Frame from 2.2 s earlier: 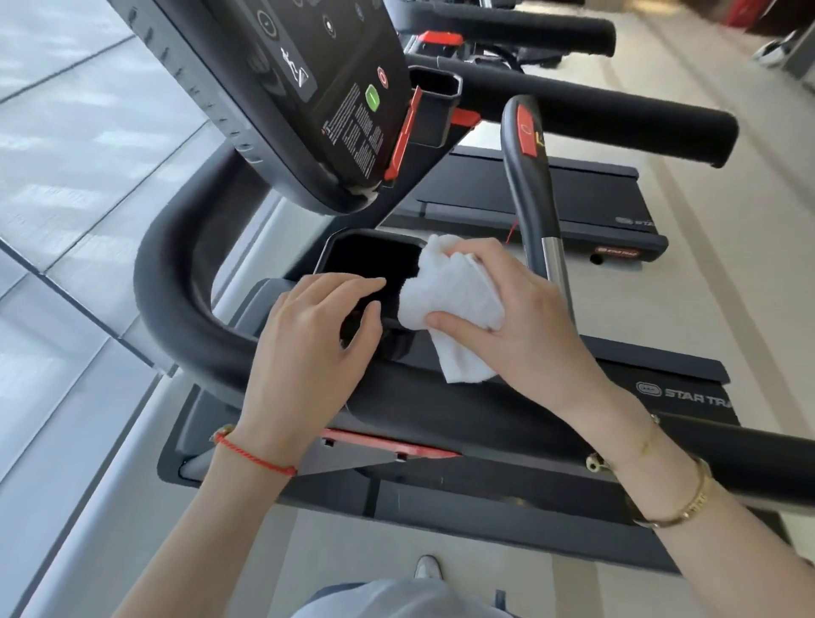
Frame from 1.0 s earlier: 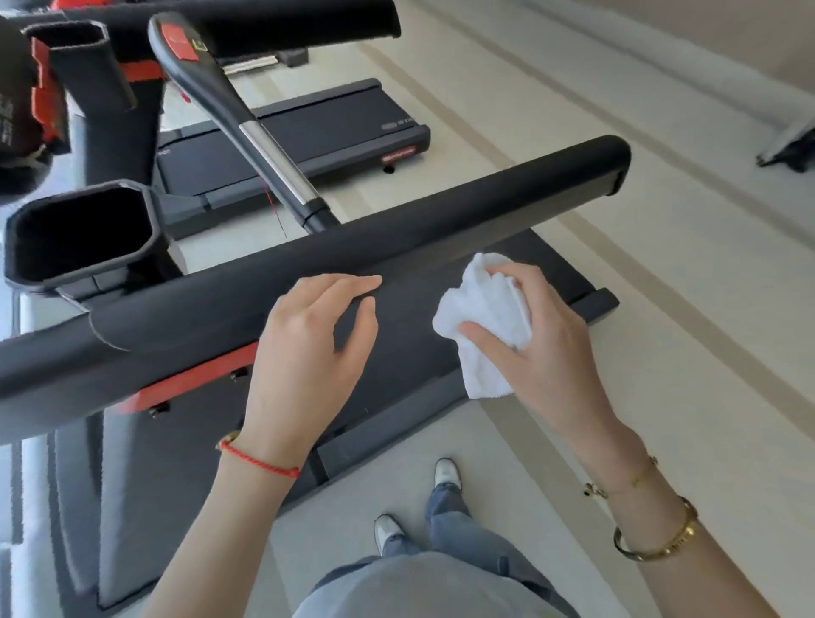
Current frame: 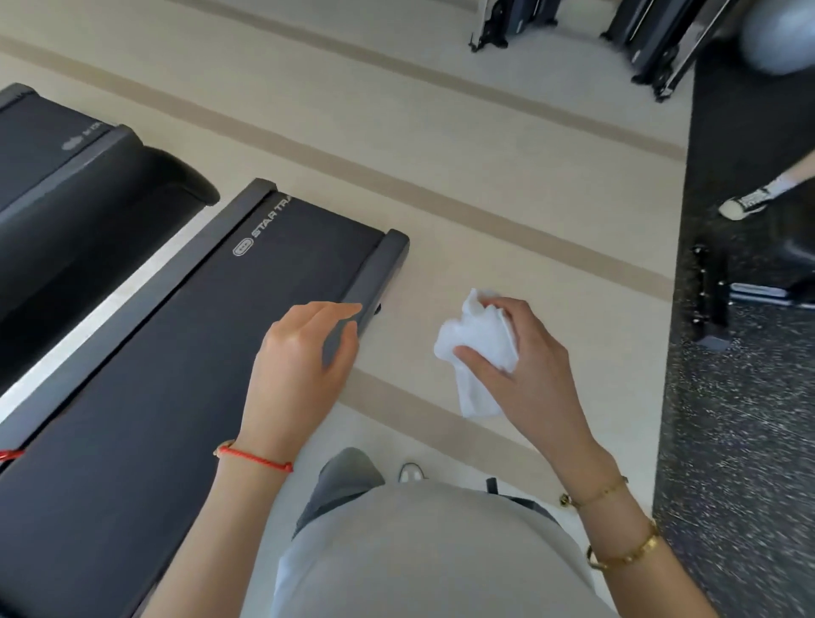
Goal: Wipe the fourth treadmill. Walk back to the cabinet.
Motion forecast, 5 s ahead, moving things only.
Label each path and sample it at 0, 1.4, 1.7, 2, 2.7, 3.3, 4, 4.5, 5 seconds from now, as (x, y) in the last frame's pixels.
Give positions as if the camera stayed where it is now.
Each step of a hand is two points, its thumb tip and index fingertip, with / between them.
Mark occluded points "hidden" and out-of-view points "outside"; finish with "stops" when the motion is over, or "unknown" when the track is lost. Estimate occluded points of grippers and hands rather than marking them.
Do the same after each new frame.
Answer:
white towel: (478, 347) (531, 56) outside outside outside outside outside outside outside
left hand: (344, 330)/(354, 313) (453, 34)/(458, 33) outside outside outside outside outside outside outside
right hand: (459, 349)/(482, 309) (522, 55)/(539, 37) outside outside outside outside outside outside outside

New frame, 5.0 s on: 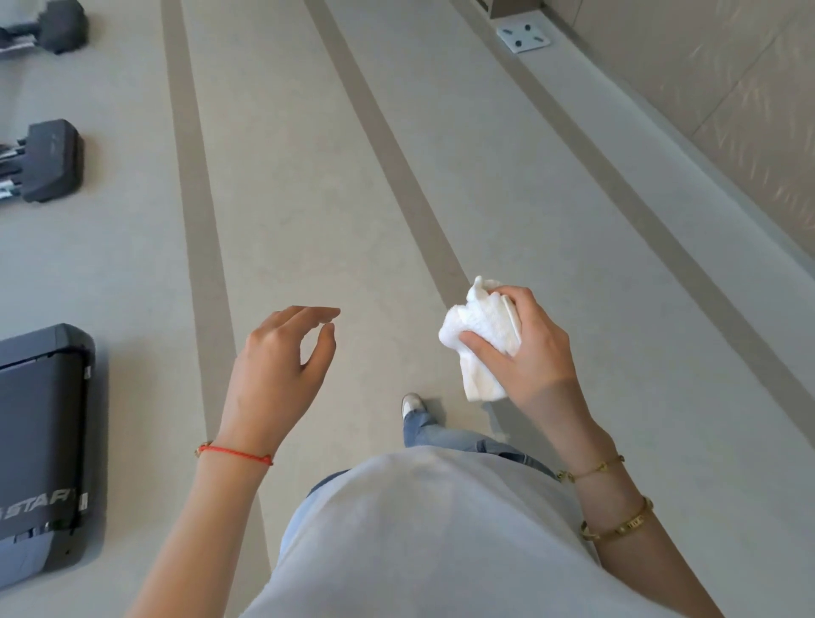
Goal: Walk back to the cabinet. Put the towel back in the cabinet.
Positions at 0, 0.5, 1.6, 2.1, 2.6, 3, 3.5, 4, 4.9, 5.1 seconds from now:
white towel: (480, 335) (431, 131) outside outside outside outside outside outside outside outside
left hand: (326, 327)/(337, 315) (323, 125)/(329, 122) outside outside outside outside outside outside outside outside
right hand: (464, 335)/(488, 295) (418, 133)/(433, 105) outside outside outside outside outside outside outside outside

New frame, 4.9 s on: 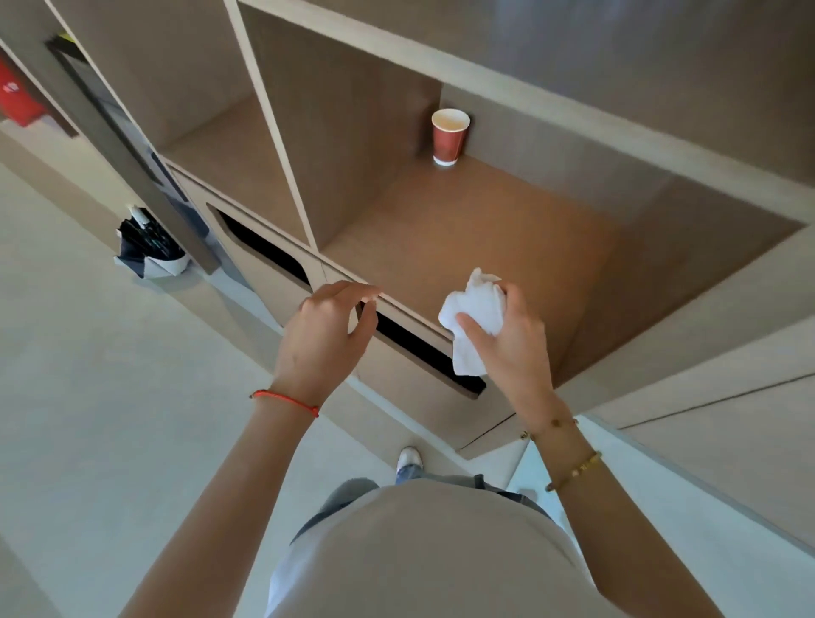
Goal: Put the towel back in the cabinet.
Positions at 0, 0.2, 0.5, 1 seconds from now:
white towel: (472, 319) (473, 288) (475, 277) (476, 282)
left hand: (365, 302)/(377, 290) (386, 273)/(397, 265) (395, 267)/(406, 261) (405, 265)/(414, 264)
right hand: (459, 316)/(490, 292) (464, 283)/(489, 261) (466, 274)/(490, 252) (463, 283)/(501, 274)

